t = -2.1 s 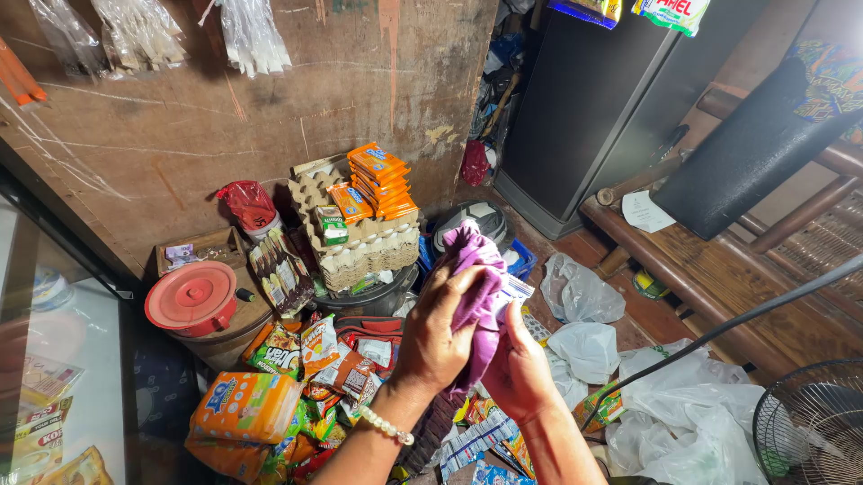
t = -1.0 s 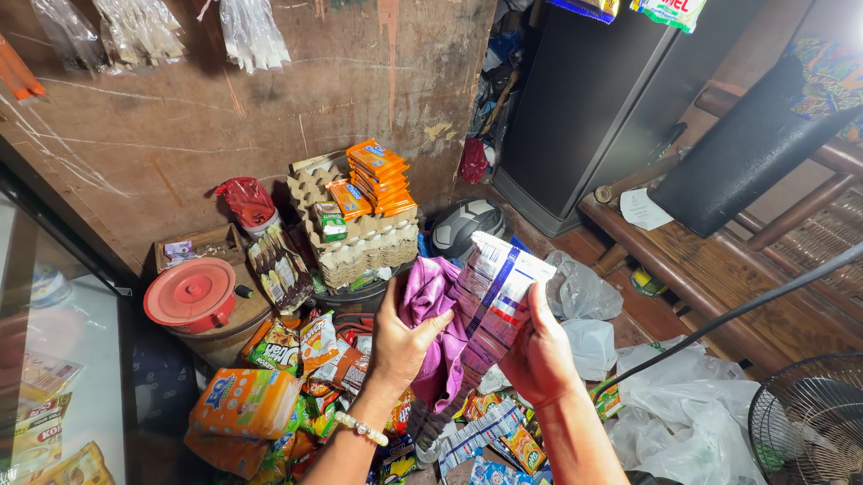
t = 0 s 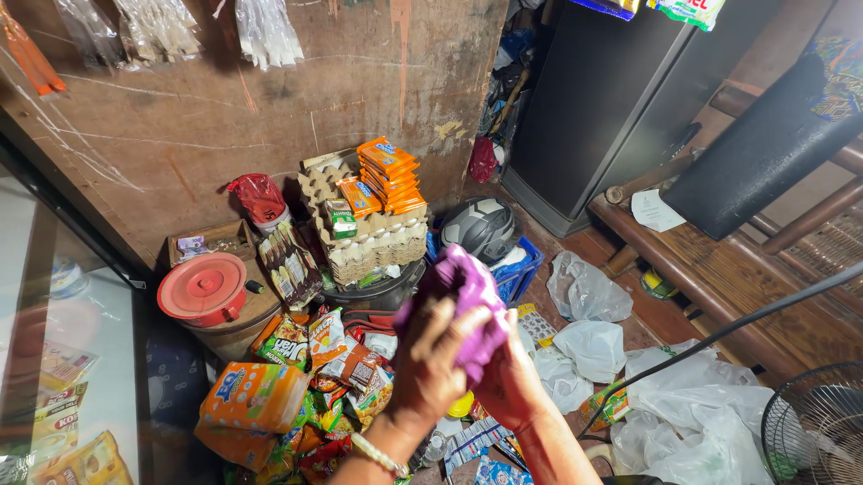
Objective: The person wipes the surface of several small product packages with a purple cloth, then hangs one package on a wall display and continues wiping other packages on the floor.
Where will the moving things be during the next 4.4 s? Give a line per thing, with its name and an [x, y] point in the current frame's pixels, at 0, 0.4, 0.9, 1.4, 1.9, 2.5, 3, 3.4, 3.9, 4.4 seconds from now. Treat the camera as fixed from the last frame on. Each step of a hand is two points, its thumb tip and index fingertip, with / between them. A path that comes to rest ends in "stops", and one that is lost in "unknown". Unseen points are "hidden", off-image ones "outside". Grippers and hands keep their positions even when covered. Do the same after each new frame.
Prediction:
purple cloth: [462, 303] [450, 307] [422, 324] [416, 305] [437, 319] [397, 334] [416, 304] [428, 316] [435, 326] [405, 345]
strip of blue and white sachets: [504, 321] [479, 323] [471, 313] [463, 330] [470, 335] [459, 329] [462, 345] [461, 343] [462, 343] [458, 329]
left hand: [470, 348]/[479, 308] [457, 327]/[452, 284] [430, 324]/[414, 297] [420, 289]/[401, 271] [430, 351]/[434, 301] [403, 322]/[385, 293] [420, 287]/[400, 265] [432, 326]/[422, 289] [444, 344]/[435, 309] [410, 335]/[396, 311]
right hand: [514, 312]/[461, 309] [503, 316]/[453, 308] [513, 297]/[454, 295] [506, 330]/[449, 328] [503, 321]/[444, 331] [542, 304]/[460, 305] [501, 345]/[441, 339] [522, 326]/[439, 328] [520, 327]/[437, 330] [551, 312]/[452, 308]

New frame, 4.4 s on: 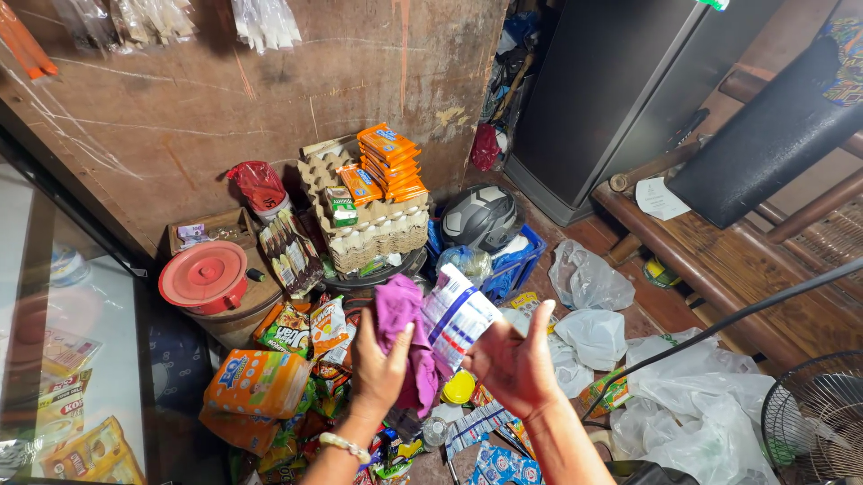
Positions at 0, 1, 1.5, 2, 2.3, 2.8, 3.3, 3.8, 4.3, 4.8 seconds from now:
purple cloth: [405, 334] [449, 311] [422, 312] [401, 328] [404, 297] [427, 302] [444, 308] [424, 307] [395, 293] [415, 293]
strip of blue and white sachets: [458, 318] [487, 344] [457, 323] [454, 314] [449, 326] [466, 324] [474, 318] [459, 307] [449, 327] [449, 348]
left hand: [410, 324]/[395, 300] [456, 351]/[466, 307] [431, 333]/[420, 289] [403, 314]/[391, 290] [403, 283]/[390, 270] [429, 290]/[410, 268] [452, 344]/[447, 301] [430, 321]/[412, 288] [398, 282]/[381, 263] [418, 281]/[397, 263]
right hand: [554, 301]/[452, 297] [521, 310]/[444, 324] [530, 308]/[438, 310] [556, 292]/[455, 289] [506, 303]/[429, 322] [526, 306]/[444, 315] [519, 306]/[444, 313] [523, 289]/[432, 301] [512, 300]/[440, 314] [520, 314]/[429, 323]

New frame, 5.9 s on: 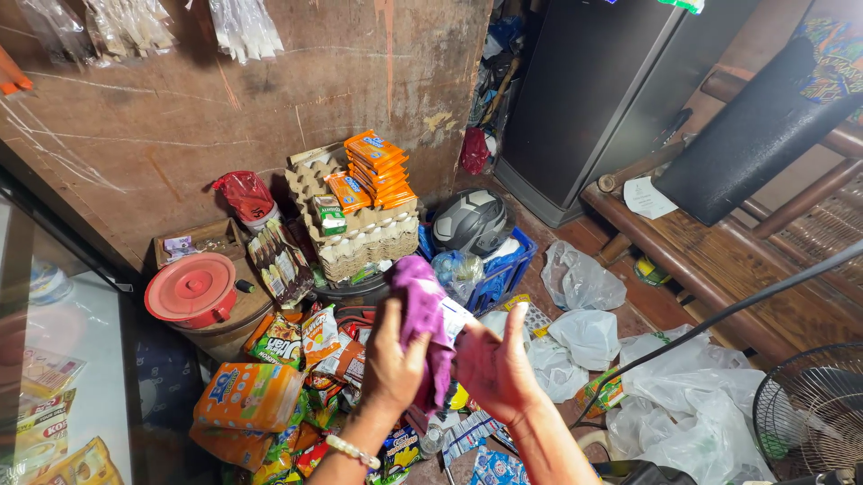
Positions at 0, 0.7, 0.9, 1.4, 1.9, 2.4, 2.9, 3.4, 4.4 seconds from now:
purple cloth: [422, 321] [389, 298] [394, 296] [397, 282] [407, 293] [381, 319] [370, 302] [367, 286] [435, 269]
strip of blue and white sachets: [454, 321] [435, 344] [438, 346] [432, 327] [433, 304] [424, 305] [422, 313] [458, 306] [462, 269]
left hand: [427, 323]/[410, 296] [387, 284]/[366, 263] [393, 279]/[374, 266] [399, 271]/[376, 255] [415, 302]/[396, 272] [385, 302]/[381, 281] [384, 289]/[387, 284] [368, 269]/[373, 253] [444, 301]/[438, 260]
right hand: [526, 297]/[449, 314] [492, 305]/[429, 343] [489, 300]/[437, 342] [490, 291]/[413, 300] [491, 280]/[410, 280] [511, 273]/[426, 272] [442, 337]/[468, 307] [466, 289]/[442, 283] [482, 259]/[429, 251]

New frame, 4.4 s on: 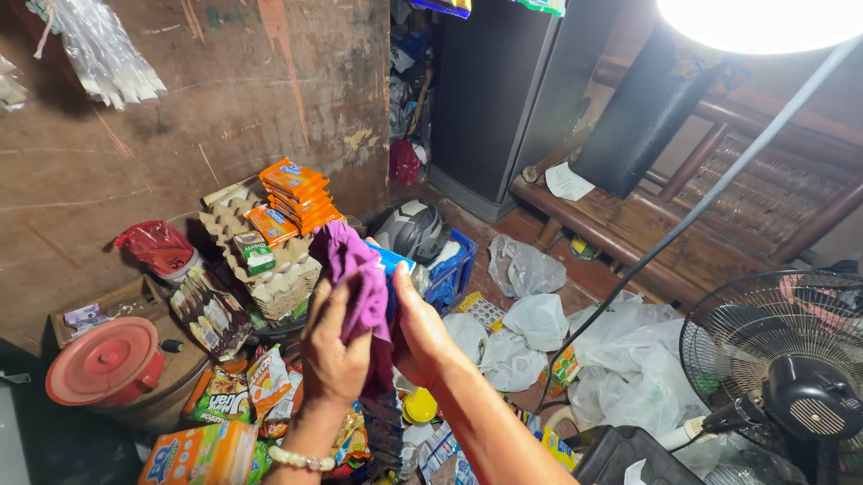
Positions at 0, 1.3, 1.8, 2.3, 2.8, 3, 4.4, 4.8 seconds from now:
purple cloth: [356, 280] [342, 314] [382, 317] [345, 330] [317, 323] [317, 314] [374, 317] [320, 340]
strip of blue and white sachets: [387, 276] [379, 306] [415, 321] [379, 306] [375, 316] [369, 333] hidden [375, 318]
left hand: [371, 310]/[358, 271] [337, 293]/[324, 281] [388, 354]/[380, 312] [351, 334]/[332, 309] [307, 307]/[292, 295] [306, 299]/[295, 288] [375, 364]/[366, 325] [327, 330]/[307, 309]
right hand: [403, 262]/[353, 265] [398, 306]/[366, 303] [405, 306]/[373, 309] [416, 293]/[370, 296] [398, 317]/[368, 324] [396, 339]/[354, 356] [432, 310]/[371, 330] [455, 291]/[370, 305]

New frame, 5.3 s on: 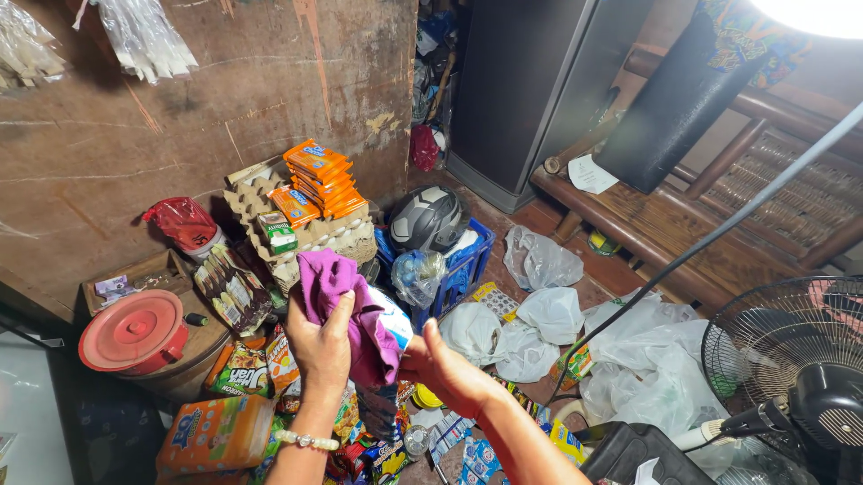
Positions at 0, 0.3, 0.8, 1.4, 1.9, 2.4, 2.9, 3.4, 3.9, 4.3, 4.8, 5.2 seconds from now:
purple cloth: [347, 307] [344, 323] [359, 320] [336, 325] [340, 306] [351, 324] [342, 341] [338, 308] [395, 318] [385, 311] [343, 328] [344, 302]
strip of blue and white sachets: [388, 327] [387, 326] [394, 306] [389, 313] [383, 332] [388, 319] [385, 315] [387, 333] [388, 328] [388, 323] [389, 318] [403, 343]
left hand: [348, 292]/[332, 275] [354, 325]/[327, 300] [369, 327]/[353, 302] [339, 310]/[323, 292] [341, 289]/[326, 275] [361, 337]/[336, 310] [340, 324]/[327, 305] [334, 295]/[318, 281] [412, 354]/[395, 321] [396, 347]/[376, 313] [342, 323]/[326, 297] [345, 292]/[328, 273]
right hand: [431, 321]/[372, 343] [460, 294]/[381, 324] [469, 293]/[384, 300] [469, 290]/[390, 297] [425, 319]/[359, 342] [449, 306]/[369, 319] [471, 285]/[382, 303] [424, 333]/[362, 355] [447, 312]/[384, 330] [449, 309]/[375, 324] [483, 287]/[388, 300] [429, 318]/[366, 349]

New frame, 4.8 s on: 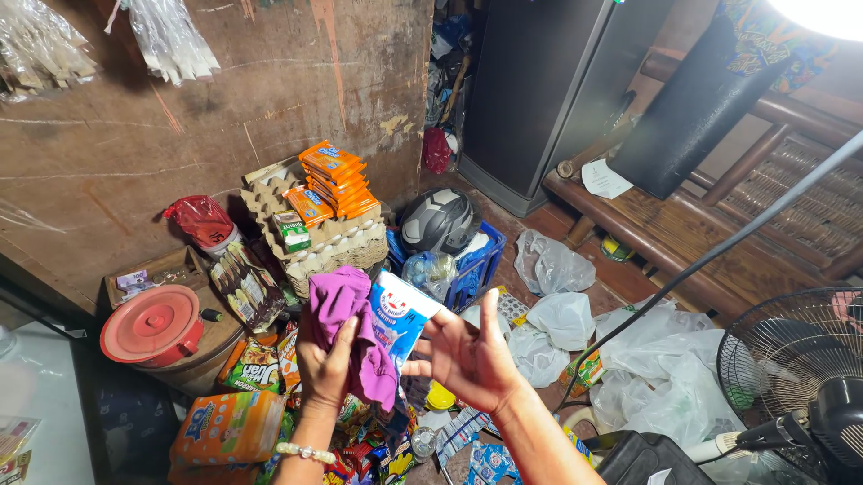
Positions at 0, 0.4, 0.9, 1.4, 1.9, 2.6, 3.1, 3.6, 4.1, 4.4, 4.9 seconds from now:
purple cloth: [353, 326] [355, 300] [398, 309] [419, 324] [356, 310] [408, 311] [417, 312] [368, 325] [366, 317] [392, 307] [419, 290]
strip of blue and white sachets: [399, 317] [412, 343] [430, 331] [419, 330] [410, 330] [435, 316] [424, 324] [413, 332] [418, 314] [440, 307] [449, 298]
left hand: [352, 321]/[338, 295] [357, 291]/[340, 271] [403, 340]/[392, 302] [421, 359]/[416, 317] [357, 298]/[342, 283] [418, 344]/[402, 309] [423, 353]/[409, 313] [368, 308]/[367, 289] [362, 296]/[365, 278] [396, 312]/[379, 279] [432, 317]/[429, 277]
right hand: [494, 288]/[399, 299] [439, 318]/[376, 347] [467, 301]/[408, 336] [480, 299]/[400, 317] [462, 301]/[401, 328] [470, 296]/[397, 325] [478, 294]/[404, 309] [439, 310]/[422, 347] [425, 329]/[413, 289] [463, 299]/[428, 294] [460, 299]/[426, 285]

